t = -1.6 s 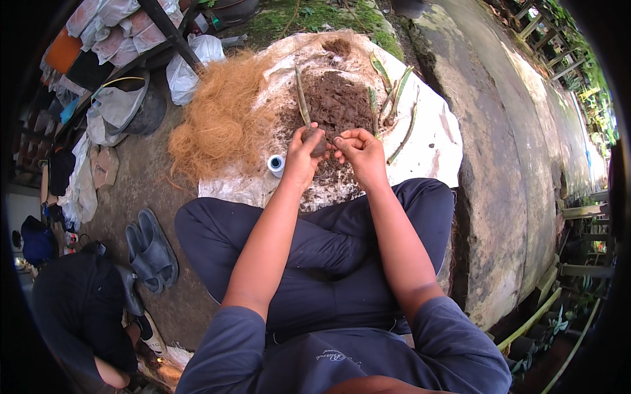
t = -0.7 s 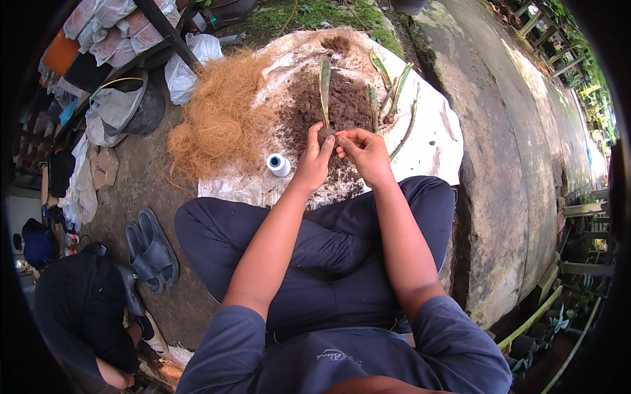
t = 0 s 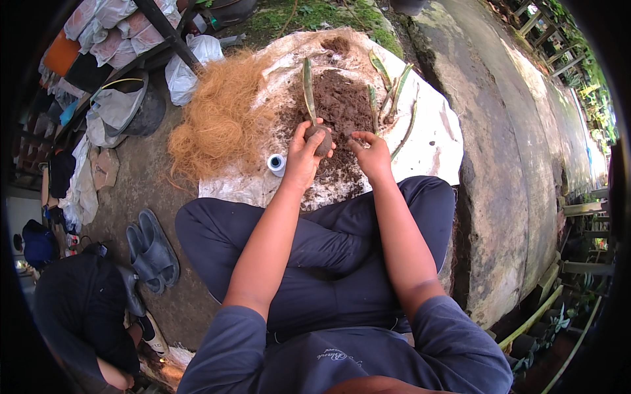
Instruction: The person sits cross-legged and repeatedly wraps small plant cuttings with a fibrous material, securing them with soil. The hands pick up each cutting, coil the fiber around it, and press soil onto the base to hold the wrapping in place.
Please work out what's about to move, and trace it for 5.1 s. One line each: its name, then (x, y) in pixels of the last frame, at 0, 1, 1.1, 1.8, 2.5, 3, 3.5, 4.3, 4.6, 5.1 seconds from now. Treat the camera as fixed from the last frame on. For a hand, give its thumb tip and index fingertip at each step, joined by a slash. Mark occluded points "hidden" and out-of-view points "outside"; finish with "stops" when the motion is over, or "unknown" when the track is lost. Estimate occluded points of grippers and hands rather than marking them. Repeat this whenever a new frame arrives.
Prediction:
green leaf cutting with soil ball: (317, 133) (328, 135) (328, 135) (329, 137) (332, 137) (326, 139) (326, 143) (303, 141) stops
left hand: (319, 132)/(320, 120) (313, 130)/(330, 126) (313, 130)/(331, 126) (317, 131)/(332, 124) (319, 132)/(331, 125) (311, 126)/(328, 129) (325, 132)/(328, 134) (311, 134)/(312, 135) stops
right hand: (351, 141)/(353, 136) (323, 146)/(327, 126) (324, 145)/(327, 125) (333, 137)/(331, 126) (322, 148)/(330, 126) (317, 154)/(327, 128) (320, 162)/(321, 133) (351, 160)/(352, 155) (353, 159)/(356, 154) (364, 164)/(361, 160)

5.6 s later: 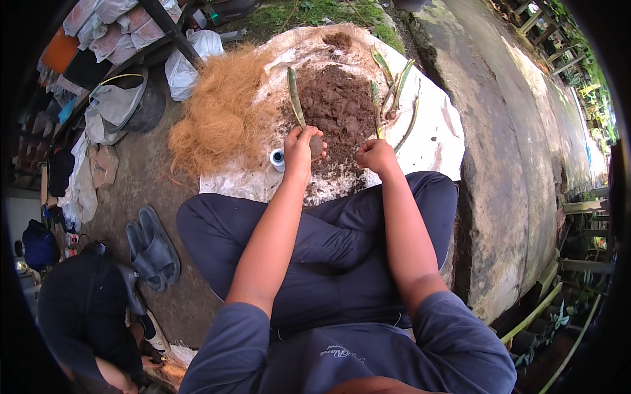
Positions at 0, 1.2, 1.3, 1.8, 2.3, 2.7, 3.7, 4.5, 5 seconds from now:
green leaf cutting with soil ball: (309, 137) (329, 135) (328, 135) (332, 132) (332, 129) (330, 129) (337, 132) (327, 133) (329, 138)
left hand: (312, 127)/(315, 130) (319, 128)/(330, 119) (319, 128)/(330, 121) (320, 124)/(335, 123) (321, 124)/(330, 115) (322, 123)/(329, 117) (330, 130)/(336, 122) (313, 124)/(324, 125) (318, 131)/(331, 132)
right hand: (357, 160)/(361, 159) (344, 135)/(342, 132) (344, 135)/(341, 135) (333, 142)/(338, 122) (341, 129)/(336, 124) (359, 126)/(355, 123) (342, 131)/(336, 122) (320, 141)/(328, 119) (329, 134)/(324, 122)

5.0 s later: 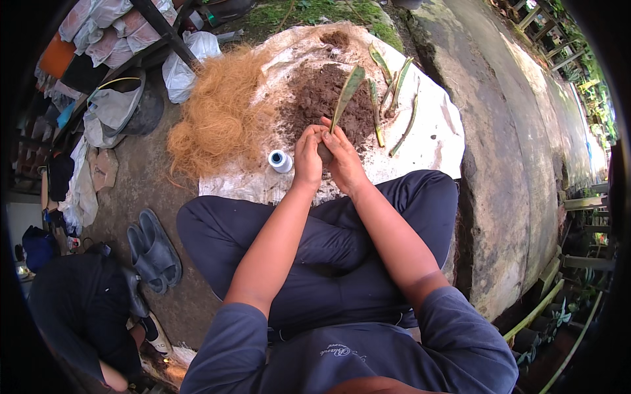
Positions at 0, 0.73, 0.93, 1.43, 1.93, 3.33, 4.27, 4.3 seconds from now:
green leaf cutting with soil ball: (328, 138) (339, 143) (338, 142) (328, 138) (339, 143) (336, 146) (315, 143) (316, 144)
left hand: (317, 130)/(330, 132) (331, 134)/(338, 131) (327, 133)/(336, 128) (312, 129)/(318, 125) (318, 138)/(323, 130) (319, 136)/(324, 134) (314, 130)/(317, 135) (314, 130)/(317, 134)
right hand: (328, 133)/(323, 122) (332, 137)/(331, 133) (331, 137)/(330, 131) (332, 136)/(327, 132) (328, 139)/(329, 138) (328, 138)/(323, 142) (354, 136)/(362, 125) (350, 137)/(359, 124)

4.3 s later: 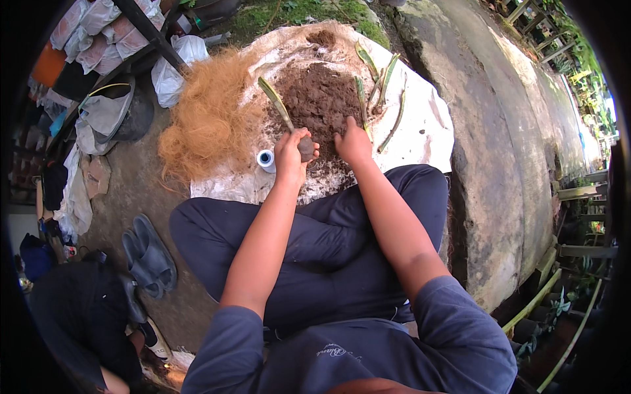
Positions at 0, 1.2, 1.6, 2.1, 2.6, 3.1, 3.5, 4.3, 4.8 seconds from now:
left hand: (301, 129)/(304, 133) (322, 133)/(321, 132) (313, 130)/(313, 130) (319, 138)/(317, 135) (318, 135)/(318, 134) (315, 135)/(313, 131) (317, 133)/(316, 132) (317, 137)/(323, 134) (321, 137)/(324, 132)
right hand: (337, 135)/(346, 122) (332, 129)/(329, 124) (327, 137)/(323, 122) (330, 139)/(329, 137) (328, 137)/(334, 140) (325, 137)/(334, 140) (333, 128)/(333, 135) (349, 120)/(342, 126) (339, 124)/(334, 132)

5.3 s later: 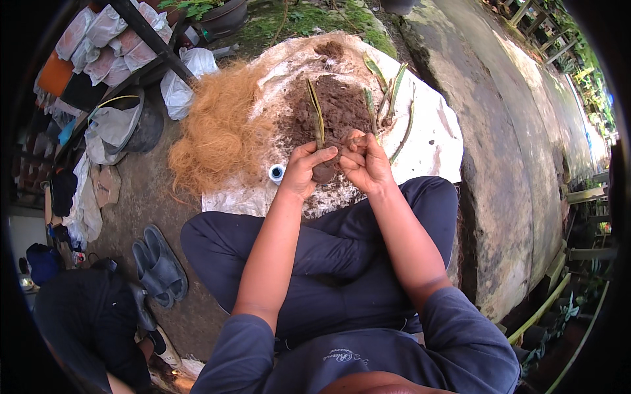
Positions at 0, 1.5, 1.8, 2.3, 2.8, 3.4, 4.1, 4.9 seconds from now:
green leaf cutting with soil ball: (322, 160) (311, 148) (306, 148) (290, 148) (285, 145) (289, 144) (310, 149) (298, 151)
left hand: (330, 151)/(333, 147) (319, 139)/(321, 141) (312, 138)/(314, 137) (287, 131)/(289, 134) (289, 129)/(288, 132) (294, 130)/(293, 133) (321, 141)/(319, 141) (303, 137)/(302, 140)
right hand: (371, 129)/(360, 139) (334, 149)/(333, 157) (334, 142)/(330, 148) (365, 131)/(367, 141) (322, 186)/(319, 184) (319, 192)/(311, 186) (330, 153)/(334, 162) (321, 157)/(326, 167)

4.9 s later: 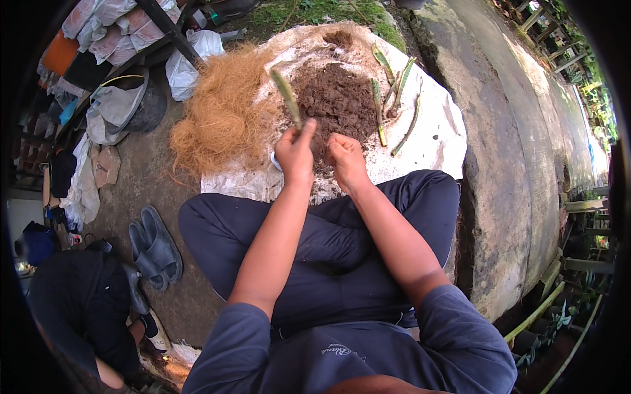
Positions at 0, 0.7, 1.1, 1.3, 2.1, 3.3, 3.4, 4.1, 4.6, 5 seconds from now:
green leaf cutting with soil ball: (304, 135) (290, 132) (308, 135) (319, 135) (320, 129) (327, 135) (326, 134) (316, 142) (306, 137) (312, 139)
left hand: (309, 122)/(308, 125) (291, 113)/(292, 116) (308, 122)/(310, 123) (325, 130)/(324, 129) (332, 139)/(327, 121) (334, 132)/(333, 127) (333, 132)/(333, 128) (315, 135)/(319, 131) (302, 128)/(311, 128) (314, 130)/(315, 125)
right hand: (327, 142)/(331, 153) (322, 175)/(327, 173) (329, 146)/(325, 142) (335, 134)/(334, 129) (349, 127)/(346, 124) (340, 137)/(340, 129) (341, 135)/(341, 129) (350, 133)/(348, 130) (363, 125)/(366, 115) (327, 130)/(327, 116)

